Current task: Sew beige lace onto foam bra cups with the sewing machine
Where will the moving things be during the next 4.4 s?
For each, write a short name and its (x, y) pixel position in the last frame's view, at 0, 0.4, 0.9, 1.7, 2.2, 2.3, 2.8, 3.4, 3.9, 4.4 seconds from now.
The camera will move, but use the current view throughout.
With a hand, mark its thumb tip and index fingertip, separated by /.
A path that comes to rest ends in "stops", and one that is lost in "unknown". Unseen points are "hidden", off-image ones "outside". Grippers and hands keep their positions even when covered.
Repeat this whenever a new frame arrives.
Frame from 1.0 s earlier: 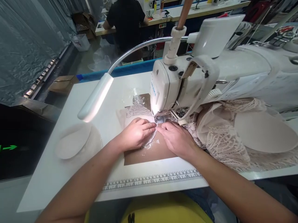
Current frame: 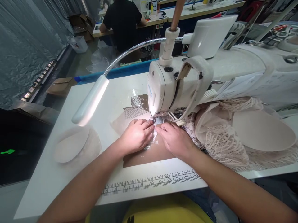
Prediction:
foam bra cup with beige lace: (135, 123) (133, 123) (133, 122) (132, 120) (128, 115) (126, 114) (121, 116) (118, 114) stops
foam bra cup with beige lace: (72, 146) (72, 146) (72, 146) (72, 146) (72, 146) (72, 146) (72, 146) (90, 183) (148, 152) (149, 149)
left hand: (153, 134)/(156, 126) (153, 136)/(154, 130) (153, 136)/(156, 132) (152, 133)/(156, 130) (145, 122)/(148, 118) (143, 120)/(146, 116) (129, 119)/(123, 106) (83, 175)/(90, 160) (143, 128)/(145, 130) (154, 139)/(156, 133)
right hand: (164, 133)/(156, 129) (166, 130)/(157, 125) (164, 132)/(155, 129) (163, 132)/(155, 129) (164, 132)/(154, 128) (164, 132)/(155, 128) (162, 133)/(154, 129) (162, 133)/(155, 128) (159, 144)/(160, 148) (160, 136)/(155, 132)

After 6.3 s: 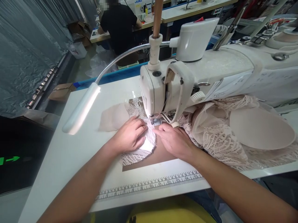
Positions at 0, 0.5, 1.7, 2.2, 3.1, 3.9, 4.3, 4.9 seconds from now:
foam bra cup with beige lace: (139, 140) (137, 139) (136, 133) (135, 131) stops
left hand: (146, 137)/(150, 130) (147, 141)/(156, 134) (147, 134)/(153, 125) (147, 144)/(151, 129) (144, 147)/(148, 140) (147, 138)/(152, 132) stops

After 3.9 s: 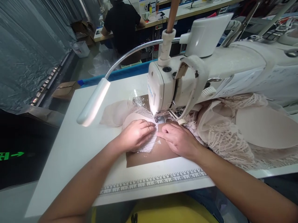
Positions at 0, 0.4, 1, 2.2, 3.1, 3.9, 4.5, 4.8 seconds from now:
foam bra cup with beige lace: (138, 128) (138, 127) (138, 127) (139, 125) (139, 125) (138, 123) (138, 121) (138, 120)
left hand: (152, 135)/(156, 130) (154, 138)/(157, 129) (153, 136)/(157, 128) (150, 140)/(158, 139) (151, 136)/(157, 128) (149, 132)/(156, 125) (151, 131)/(158, 128) (150, 129)/(157, 124)
right hand: (165, 135)/(156, 134) (165, 134)/(157, 134) (166, 132)/(157, 128) (166, 140)/(162, 142) (166, 142)/(161, 142) (168, 137)/(160, 137) (169, 131)/(160, 129) (168, 130)/(158, 127)

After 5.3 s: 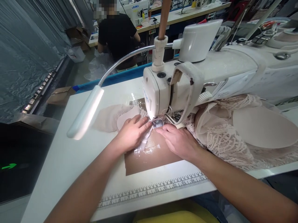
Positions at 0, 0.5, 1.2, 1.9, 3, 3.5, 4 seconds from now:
foam bra cup with beige lace: (132, 125) (141, 143) (139, 138) (136, 132) (127, 125) (121, 133) (137, 160)
small dark thread snips: hidden hidden hidden hidden hidden (181, 136) (183, 144)
left hand: (145, 132)/(152, 123) (152, 140)/(152, 134) (151, 139)/(155, 128) (148, 135)/(155, 128) (147, 130)/(148, 123) (136, 137)/(141, 138) (140, 147)/(140, 130)
right hand: (167, 134)/(156, 130) (169, 135)/(158, 131) (167, 138)/(159, 137) (168, 141)/(158, 137) (166, 137)/(156, 132) (198, 147)/(181, 136) (186, 152)/(179, 147)

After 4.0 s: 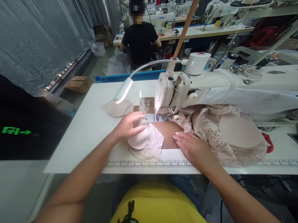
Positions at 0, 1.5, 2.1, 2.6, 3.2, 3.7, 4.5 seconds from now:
foam bra cup with beige lace: (118, 108) (118, 108) (118, 108) (118, 108) (118, 108) (118, 108) (130, 134)
foam bra cup with beige lace: (141, 137) (139, 141) (143, 143) (143, 143) (143, 148) (146, 149) (162, 150)
small dark thread snips: (177, 134) (155, 128) (160, 130) (163, 130) (160, 131) (155, 132) (167, 135)
left hand: (145, 128)/(147, 117) (152, 132)/(151, 135) (144, 135)/(148, 130) (134, 129)/(133, 129) (150, 133)/(150, 136) (153, 135)/(146, 140) (137, 122)/(135, 124)
right hand: (178, 141)/(174, 137) (155, 130)/(153, 130) (154, 133)/(154, 134) (159, 135)/(160, 135) (159, 130)/(153, 128) (152, 135)/(150, 136) (166, 136)/(164, 139)

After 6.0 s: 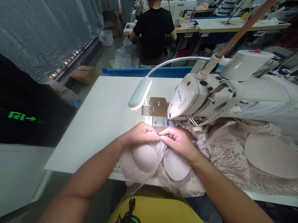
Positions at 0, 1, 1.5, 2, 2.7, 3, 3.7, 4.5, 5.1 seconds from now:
foam bra cup with beige lace: (144, 158) (143, 155) (144, 152) (145, 154) (148, 155) (148, 152) stops
left hand: (161, 139)/(158, 141) (156, 141)/(155, 138) (159, 136)/(154, 138) (159, 137)/(158, 138) (162, 137)/(160, 140) (158, 136)/(153, 137) (158, 138)/(156, 139) (163, 137)/(161, 139) (161, 131)/(160, 139)
right hand: (160, 136)/(159, 136) (157, 137)/(160, 140) (168, 130)/(161, 128) (161, 138)/(159, 135) (159, 139)/(159, 132) (163, 135)/(160, 130) (164, 136)/(161, 131) (164, 136)/(161, 133) (161, 135)/(159, 127)

